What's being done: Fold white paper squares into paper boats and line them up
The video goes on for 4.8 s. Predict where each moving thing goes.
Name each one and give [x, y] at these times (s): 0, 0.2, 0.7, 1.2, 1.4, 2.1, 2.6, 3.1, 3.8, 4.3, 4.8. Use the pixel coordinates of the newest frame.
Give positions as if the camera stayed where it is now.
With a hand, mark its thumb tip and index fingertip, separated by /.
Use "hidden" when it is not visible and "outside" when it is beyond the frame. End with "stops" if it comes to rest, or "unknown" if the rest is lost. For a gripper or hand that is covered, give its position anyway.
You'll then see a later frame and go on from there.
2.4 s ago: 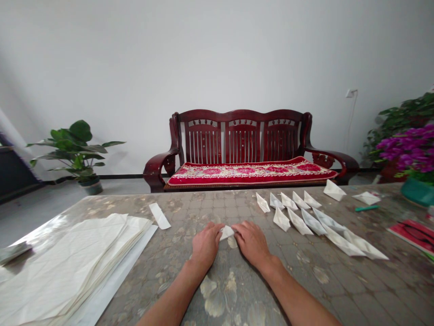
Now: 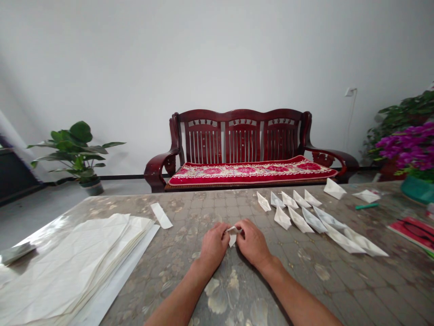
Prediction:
white folded paper boat: [232, 231] [232, 238] stops
left hand: [226, 233]/[233, 232] [228, 235]/[234, 237] [230, 242]/[231, 246] [233, 241]/[230, 247] [229, 239]/[227, 246] [229, 233]/[226, 239] [226, 237]/[225, 241] [223, 236]/[224, 240] [224, 236]/[224, 239] stops
right hand: [242, 233]/[234, 232] [241, 236]/[232, 237] [236, 241]/[232, 244] [235, 242]/[239, 249] [236, 238]/[240, 246] [236, 233]/[239, 238] [237, 232]/[239, 237] [237, 232]/[240, 237] [236, 232]/[240, 236] stops

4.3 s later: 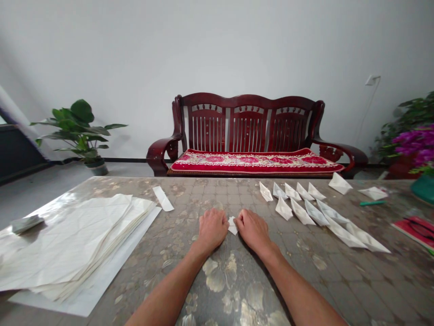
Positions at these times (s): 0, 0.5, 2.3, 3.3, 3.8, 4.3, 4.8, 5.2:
white folded paper boat: [233, 225] [233, 225] [231, 225] [236, 222] [235, 211] [238, 215] [238, 224] [237, 223]
right hand: [237, 218]/[241, 221] [239, 218]/[239, 221] [233, 219]/[238, 221] [241, 213]/[242, 216] [240, 222]/[239, 209] [244, 218]/[243, 218] [246, 221]/[241, 226] [243, 228]/[238, 229]

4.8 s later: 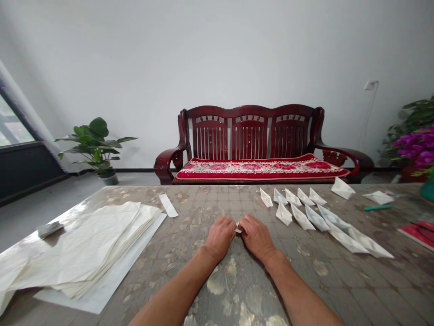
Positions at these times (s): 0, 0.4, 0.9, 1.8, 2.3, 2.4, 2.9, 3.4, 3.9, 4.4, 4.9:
left hand: [237, 230]/[235, 233] [235, 233]/[234, 238] [233, 227]/[229, 235] [232, 227]/[229, 233] [232, 226]/[230, 232] [232, 225]/[229, 231] [232, 225]/[229, 229] [232, 224]/[230, 227] [234, 226]/[233, 222] [232, 227]/[233, 225] [233, 228]/[235, 228]
right hand: [246, 226]/[241, 231] [243, 233]/[238, 234] [241, 226]/[240, 232] [241, 227]/[243, 232] [242, 225]/[242, 230] [242, 224]/[243, 230] [243, 224]/[243, 229] [240, 225]/[242, 226] [239, 226]/[240, 221] [240, 228]/[240, 223] [237, 229]/[240, 231]

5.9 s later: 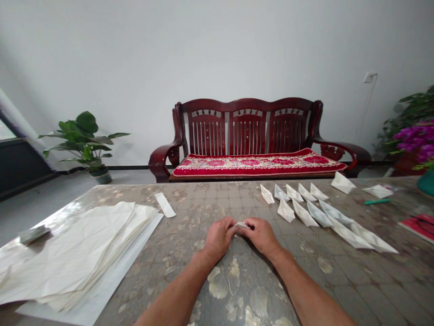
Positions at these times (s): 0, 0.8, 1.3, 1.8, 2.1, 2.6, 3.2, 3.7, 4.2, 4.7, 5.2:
white folded paper boat: [241, 225] [240, 223] [239, 225] [239, 229] [239, 226] [238, 218] [237, 216] [238, 218] stops
left hand: [236, 226]/[237, 231] [229, 227]/[235, 219] [235, 225]/[238, 220] [235, 224]/[237, 224] [232, 222]/[234, 225] [225, 213]/[226, 216] [223, 211]/[224, 214] [231, 214]/[228, 212] [229, 214]/[232, 217] [228, 221]/[231, 215] [231, 223]/[234, 216]
right hand: [237, 227]/[242, 233] [249, 224]/[242, 213] [246, 223]/[240, 219] [243, 222]/[237, 222] [245, 220]/[240, 219] [249, 215]/[245, 213] [251, 212]/[247, 211] [246, 215]/[242, 215] [244, 218]/[239, 217] [246, 217]/[241, 217] [246, 221]/[240, 213]

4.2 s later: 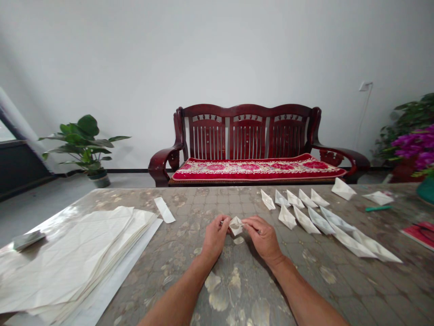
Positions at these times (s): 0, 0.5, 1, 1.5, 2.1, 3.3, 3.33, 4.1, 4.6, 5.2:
white folded paper boat: [236, 225] [235, 225] [238, 226] [237, 227] [237, 227] [237, 227] [237, 227] [233, 218] [226, 223] [235, 223]
left hand: [230, 220]/[232, 223] [228, 228]/[231, 222] [232, 229]/[235, 223] [231, 228]/[235, 224] [231, 230]/[235, 224] [227, 234]/[235, 224] [227, 234]/[236, 224] [228, 220]/[225, 214] [226, 216]/[223, 214] [237, 227]/[231, 215]
right hand: [245, 225]/[240, 223] [247, 224]/[242, 223] [247, 228]/[241, 219] [246, 232]/[237, 223] [248, 230]/[239, 224] [252, 229]/[242, 225] [252, 229]/[242, 225] [250, 227]/[240, 219] [236, 236]/[227, 230] [238, 229]/[236, 218]

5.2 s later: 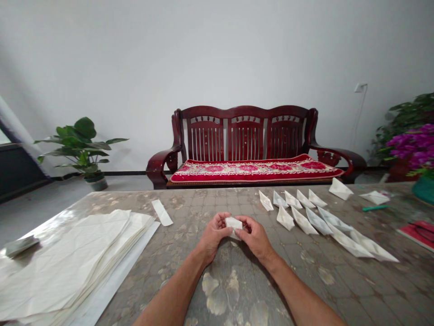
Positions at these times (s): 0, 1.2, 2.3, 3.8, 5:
white folded paper boat: [233, 225] [229, 224] [230, 232] [228, 236] [232, 224]
left hand: [234, 229]/[229, 217] [232, 232]/[228, 208] [219, 219]/[222, 214] [221, 231]/[227, 231] [218, 222]/[223, 221]
right hand: [236, 230]/[234, 220] [233, 231]/[228, 223] [243, 237]/[236, 230] [242, 237]/[234, 240] [244, 231]/[240, 231]

